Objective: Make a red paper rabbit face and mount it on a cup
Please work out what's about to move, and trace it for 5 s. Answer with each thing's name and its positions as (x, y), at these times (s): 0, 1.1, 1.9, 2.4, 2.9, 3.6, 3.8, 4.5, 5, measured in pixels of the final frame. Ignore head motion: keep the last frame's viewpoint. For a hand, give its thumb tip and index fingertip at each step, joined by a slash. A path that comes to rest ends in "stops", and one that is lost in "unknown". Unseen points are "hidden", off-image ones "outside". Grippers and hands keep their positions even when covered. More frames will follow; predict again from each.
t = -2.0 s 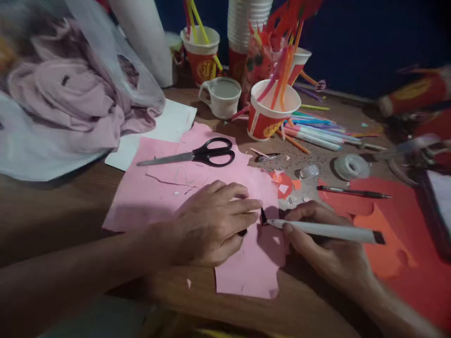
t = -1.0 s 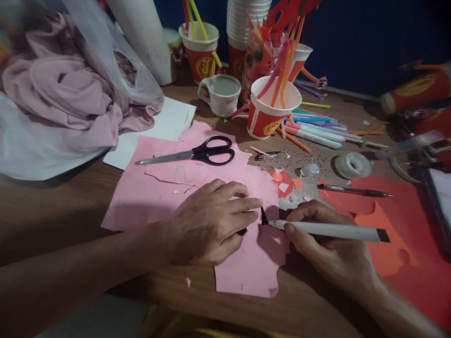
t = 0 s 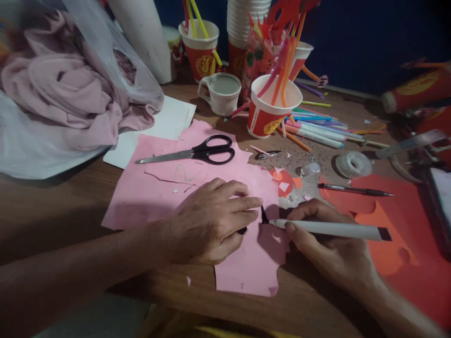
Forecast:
white marker pen: (329, 228) (328, 229) (332, 228) (355, 223) (375, 286) (362, 246) (379, 230) (311, 229) (304, 230)
black marker cap: (242, 230) (242, 230) (242, 230) (242, 229) (240, 215) (219, 236) stops
left hand: (243, 226)/(256, 221) (244, 226)/(258, 223) (243, 226)/(256, 221) (243, 225)/(257, 222) (244, 218)/(263, 214) (218, 231)/(244, 226) (221, 235)/(245, 229) (222, 234)/(241, 226) (223, 230)/(240, 224)
right hand: (286, 220)/(291, 230) (286, 221)/(291, 233) (288, 220)/(294, 230) (305, 212)/(308, 214) (317, 238)/(309, 241) (322, 220)/(328, 212) (329, 209)/(334, 201) (274, 214)/(278, 226) (266, 214)/(272, 224)

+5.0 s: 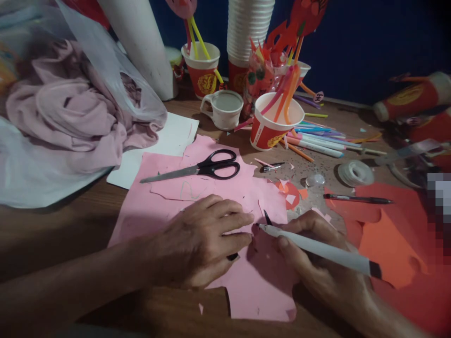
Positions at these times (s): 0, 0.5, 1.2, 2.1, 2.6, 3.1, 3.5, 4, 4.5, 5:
white marker pen: (319, 248) (317, 251) (318, 258) (320, 269) (341, 249) (322, 246) (316, 245) (322, 253) (325, 261) (326, 262)
right hand: (278, 231)/(284, 242) (277, 233)/(281, 240) (278, 243)/(280, 250) (280, 254)/(283, 266) (294, 234)/(296, 239) (282, 237)/(284, 243) (278, 232)/(282, 239) (281, 241)/(286, 249) (282, 250)/(288, 261) (280, 253)/(289, 265)

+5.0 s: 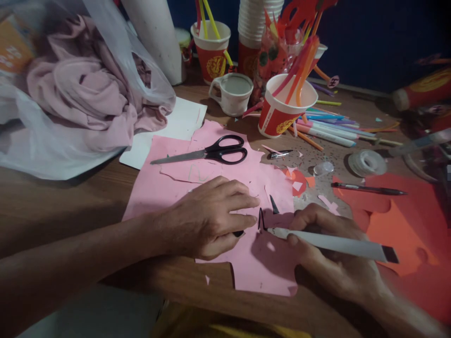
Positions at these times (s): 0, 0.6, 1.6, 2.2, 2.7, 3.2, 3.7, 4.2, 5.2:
black marker cap: (238, 233) (238, 233) (238, 247) (238, 247) (238, 247) (240, 249) (240, 248) (239, 243) (238, 243)
left hand: (240, 228)/(252, 226) (240, 229)/(255, 227) (236, 239)/(250, 235) (237, 241)/(250, 235) (237, 240)/(256, 233) (241, 241)/(252, 234) (240, 241)/(253, 234) (243, 239)/(257, 230) (239, 239)/(253, 231)
right hand: (285, 233)/(294, 245) (290, 230)/(295, 242) (287, 232)/(286, 240) (285, 233)/(287, 247) (286, 232)/(290, 244) (286, 231)/(289, 244) (291, 226)/(296, 239) (290, 222)/(290, 230) (287, 229)/(287, 236)

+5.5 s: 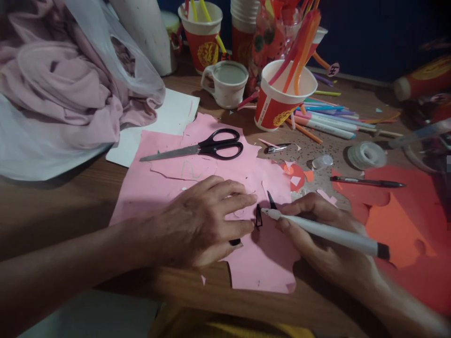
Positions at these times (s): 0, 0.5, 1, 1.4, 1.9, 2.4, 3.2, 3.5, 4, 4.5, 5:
white marker pen: (326, 232) (326, 234) (329, 235) (332, 235) (329, 236) (329, 240) (331, 242) (330, 242) (333, 241) stops
right hand: (283, 217)/(282, 222) (283, 220)/(283, 228) (285, 222)/(283, 226) (285, 224)/(284, 228) (283, 225)/(284, 232) (282, 227)/(286, 239) (284, 227)/(286, 237) (283, 228)/(286, 239) (284, 227)/(288, 239) (286, 225)/(288, 236) (286, 227)/(293, 238)

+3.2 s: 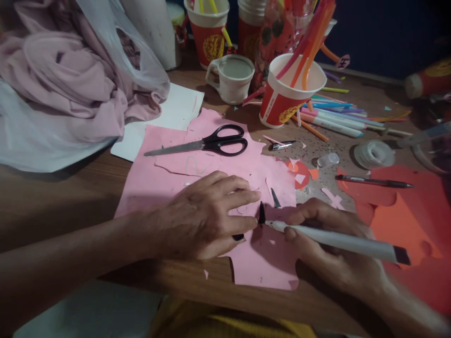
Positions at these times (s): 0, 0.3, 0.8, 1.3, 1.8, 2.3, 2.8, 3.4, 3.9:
white marker pen: (336, 239) (336, 240) (338, 239) (341, 237) (341, 238) outside hidden hidden hidden
black marker cap: (238, 237) (238, 236) (238, 237) (238, 236) (238, 236) (236, 213) (226, 174) (239, 174) (267, 183)
left hand: (239, 232)/(253, 226) (241, 231)/(253, 227) (240, 231)/(252, 227) (239, 232)/(252, 227) (240, 231)/(252, 226) (239, 211)/(251, 215) (234, 177)/(240, 177) (236, 174)/(248, 171) (260, 194)/(279, 192)
right hand: (288, 224)/(290, 234) (287, 225)/(290, 236) (288, 224)/(292, 236) (290, 222)/(292, 233) (290, 224)/(297, 235) (404, 188)/(386, 165) unknown

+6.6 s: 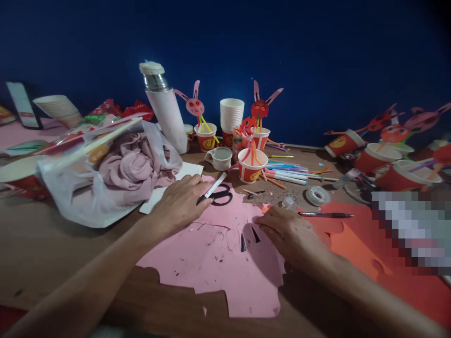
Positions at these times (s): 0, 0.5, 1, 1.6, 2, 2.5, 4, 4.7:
pink paper strip with black end: (254, 232) (255, 232) (252, 227) (246, 231) (247, 232) (246, 232) (273, 221) (270, 240)
left hand: (211, 196)/(213, 189) (227, 207)/(230, 212) (245, 216)/(243, 222) (244, 222)/(239, 227) (245, 221)/(240, 228) (245, 219)/(238, 228) (239, 218)/(242, 225) (239, 231)/(243, 231)
right hand: (266, 221)/(256, 223) (257, 216)/(253, 222) (255, 212)/(255, 216) (250, 209)/(252, 218) (252, 211)/(253, 218) (248, 216)/(250, 223) (270, 219)/(278, 226) (272, 236)/(275, 246)

